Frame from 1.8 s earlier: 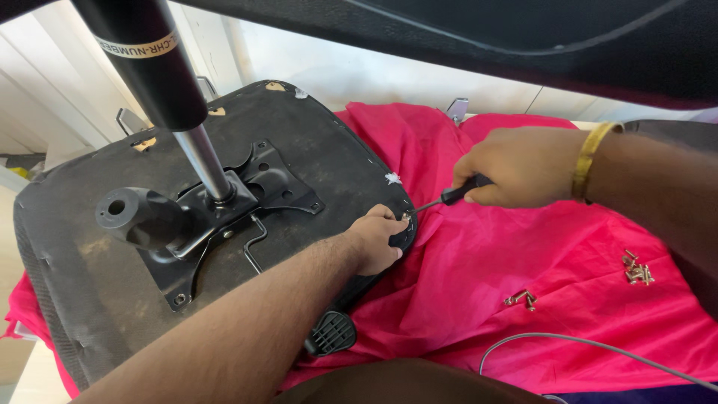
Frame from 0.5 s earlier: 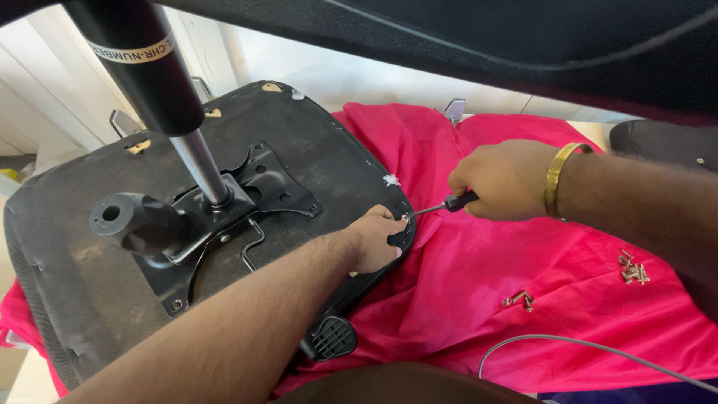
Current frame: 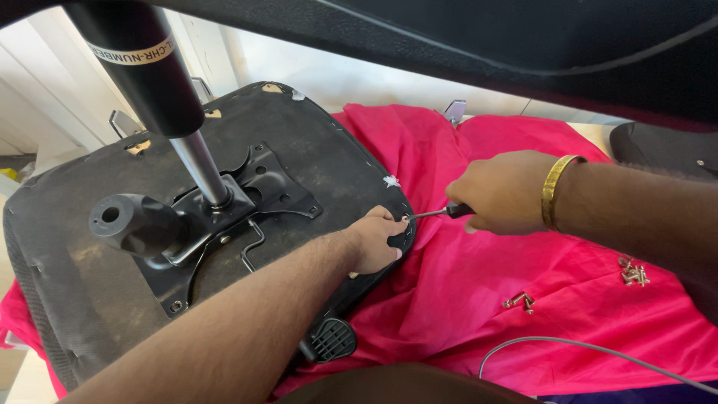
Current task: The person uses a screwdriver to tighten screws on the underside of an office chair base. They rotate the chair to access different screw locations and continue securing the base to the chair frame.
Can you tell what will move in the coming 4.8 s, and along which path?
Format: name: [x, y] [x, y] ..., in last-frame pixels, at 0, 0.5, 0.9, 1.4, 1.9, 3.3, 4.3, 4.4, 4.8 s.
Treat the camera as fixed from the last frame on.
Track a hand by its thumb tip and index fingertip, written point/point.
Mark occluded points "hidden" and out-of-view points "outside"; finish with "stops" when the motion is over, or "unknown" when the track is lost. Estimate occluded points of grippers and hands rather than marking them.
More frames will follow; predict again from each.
black-handled screwdriver: [462, 209] [465, 215] [464, 223] [470, 212] [463, 202] [473, 248] [456, 249] [459, 249] [461, 253]
left hand: [394, 254]/[405, 226] [396, 255]/[406, 225] [398, 258]/[406, 225] [397, 256]/[407, 225] [395, 257]/[406, 232] [397, 263]/[404, 229] [398, 274]/[398, 229] stops
right hand: [474, 230]/[476, 211] [466, 226]/[484, 219] [465, 231]/[478, 226] [479, 241]/[479, 208] [471, 211]/[478, 204] [456, 244]/[478, 268] [435, 239]/[470, 265] [436, 237]/[469, 266] [441, 239]/[458, 262]

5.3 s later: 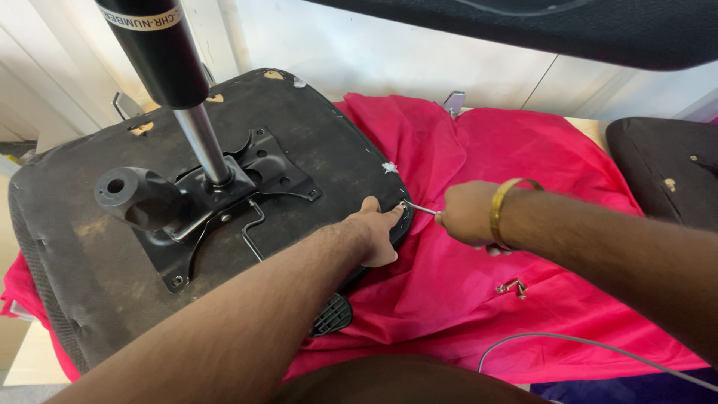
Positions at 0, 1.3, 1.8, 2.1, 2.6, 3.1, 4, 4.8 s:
black-handled screwdriver: [451, 220] [473, 206] [474, 212] [472, 216] [467, 230] [455, 219] [465, 200] [490, 248]
left hand: [386, 257]/[398, 206] [375, 224]/[368, 204] [326, 231]/[333, 220] [324, 199]/[323, 192] [263, 312]/[256, 298] [279, 321]/[284, 301] [284, 327]/[281, 300] [170, 339]/[90, 346]
right hand: [435, 216]/[471, 235] [444, 194]/[472, 222] [446, 198]/[464, 233] [448, 198]/[457, 240] [443, 214]/[465, 244] [437, 217]/[478, 237] [433, 189]/[462, 220] [460, 264]/[487, 275]

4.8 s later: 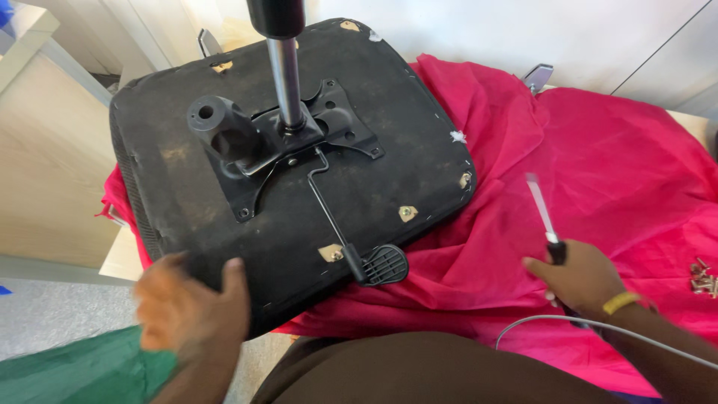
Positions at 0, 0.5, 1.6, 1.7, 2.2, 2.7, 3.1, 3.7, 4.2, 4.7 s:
black office chair seat with base: [286, 157] [277, 174] [298, 181] [298, 178] [288, 184] [238, 176] [223, 166] [254, 176] [256, 167] [256, 167]
black-handled screwdriver: [558, 250] [543, 325] [588, 327] [582, 331] [532, 334] [454, 306] [431, 298] [382, 275] [345, 260] [344, 248]
small brass screw: hidden hidden [551, 317] [551, 319] hidden hidden hidden hidden [318, 262] [315, 249]
left hand: [235, 268]/[173, 258] [191, 289]/[206, 314] [289, 313]/[314, 323] [291, 310]/[315, 319] [310, 317]/[328, 352] [202, 278]/[214, 302] [121, 214]/[132, 227] [162, 252]/[174, 261] [153, 245]/[104, 215] outside
right hand: [520, 260]/[548, 277] [517, 340]/[540, 346] [556, 329]/[559, 325] [550, 332]/[556, 332] [507, 333]/[522, 333] [438, 314]/[454, 304] [408, 306]/[423, 302] [353, 277]/[364, 285] [313, 267]/[324, 264] [311, 255]/[322, 252]

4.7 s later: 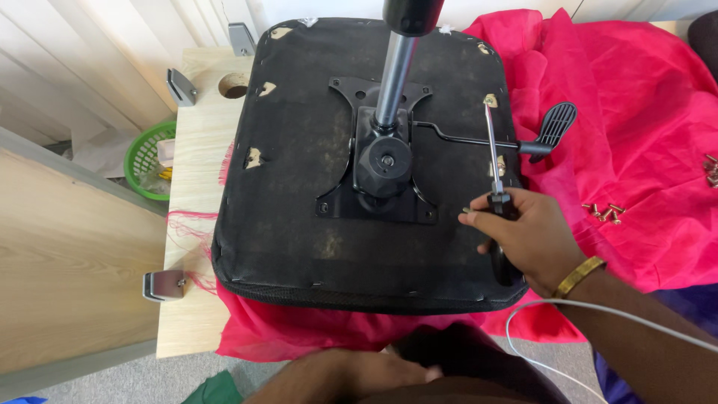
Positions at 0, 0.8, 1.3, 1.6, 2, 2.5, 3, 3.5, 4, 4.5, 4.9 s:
black-handled screwdriver: [499, 199] [475, 188] [471, 192] [465, 194] [464, 194] [464, 193] [452, 198] [449, 201] stops
small brass screw: [466, 211] [441, 206] [434, 210] [433, 214] [434, 213] [434, 213] hidden hidden hidden hidden hidden
left hand: [442, 392]/[446, 389] [424, 255]/[419, 227] [422, 242]/[418, 207] [422, 244]/[420, 211] [422, 245]/[422, 211] [397, 200]/[341, 136] [421, 187]/[388, 145] [420, 180]/[388, 143] [418, 187]/[388, 143] stops
right hand: [467, 217]/[472, 212] [449, 203]/[455, 198] [444, 207]/[451, 207] [440, 212]/[446, 210] [437, 213]/[447, 212] [439, 212]/[444, 211] [428, 219]/[438, 216] stops

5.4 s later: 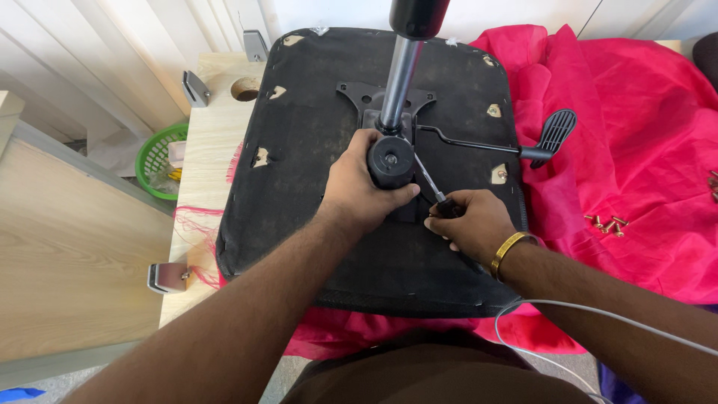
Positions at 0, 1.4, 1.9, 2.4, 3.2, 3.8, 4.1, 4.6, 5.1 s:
black-handled screwdriver: [444, 205] [443, 207] [447, 203] [447, 200] [446, 200] [441, 202] [446, 200] [503, 217] [523, 217]
left hand: [415, 192]/[389, 147] [405, 200]/[373, 146] [332, 221]/[310, 197] [329, 222]/[321, 202] [334, 223]/[320, 201] [422, 220]/[433, 212] [421, 223]/[432, 212] [431, 217]/[426, 209] [430, 218]/[422, 208]
right hand: [427, 223]/[432, 218] [425, 225]/[430, 221] [426, 220]/[434, 216] [426, 219]/[432, 214] [423, 218]/[434, 219] [424, 217]/[433, 221] [427, 219]/[439, 220] [503, 246]/[482, 206] [564, 247]/[534, 213]

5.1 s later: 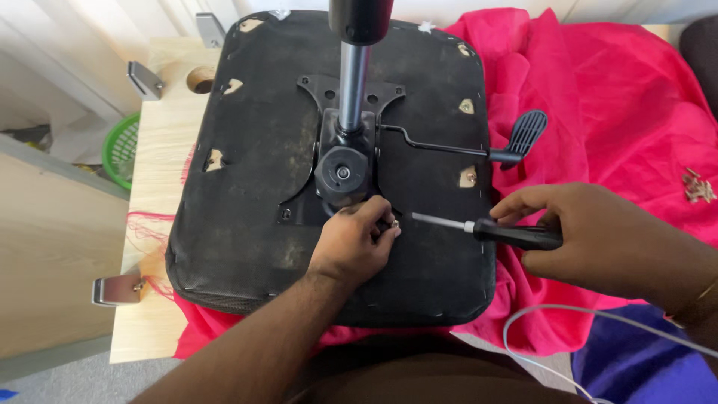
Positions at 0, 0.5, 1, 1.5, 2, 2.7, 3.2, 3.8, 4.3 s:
black-handled screwdriver: [491, 230] [519, 207] [514, 197] [494, 205] [478, 212] [475, 207] [479, 210] [484, 216] [481, 219]
left hand: [396, 232]/[387, 222] [401, 238]/[390, 225] [399, 249]/[402, 219] [397, 253]/[404, 222] [391, 241]/[400, 226] stops
right hand: [532, 265]/[503, 225] [508, 216]/[519, 191] [528, 223]/[525, 180] [512, 228]/[512, 188] [491, 235]/[490, 195] [489, 222]/[483, 189] [494, 229]/[494, 199] [504, 236]/[503, 197] [502, 238]/[503, 202]

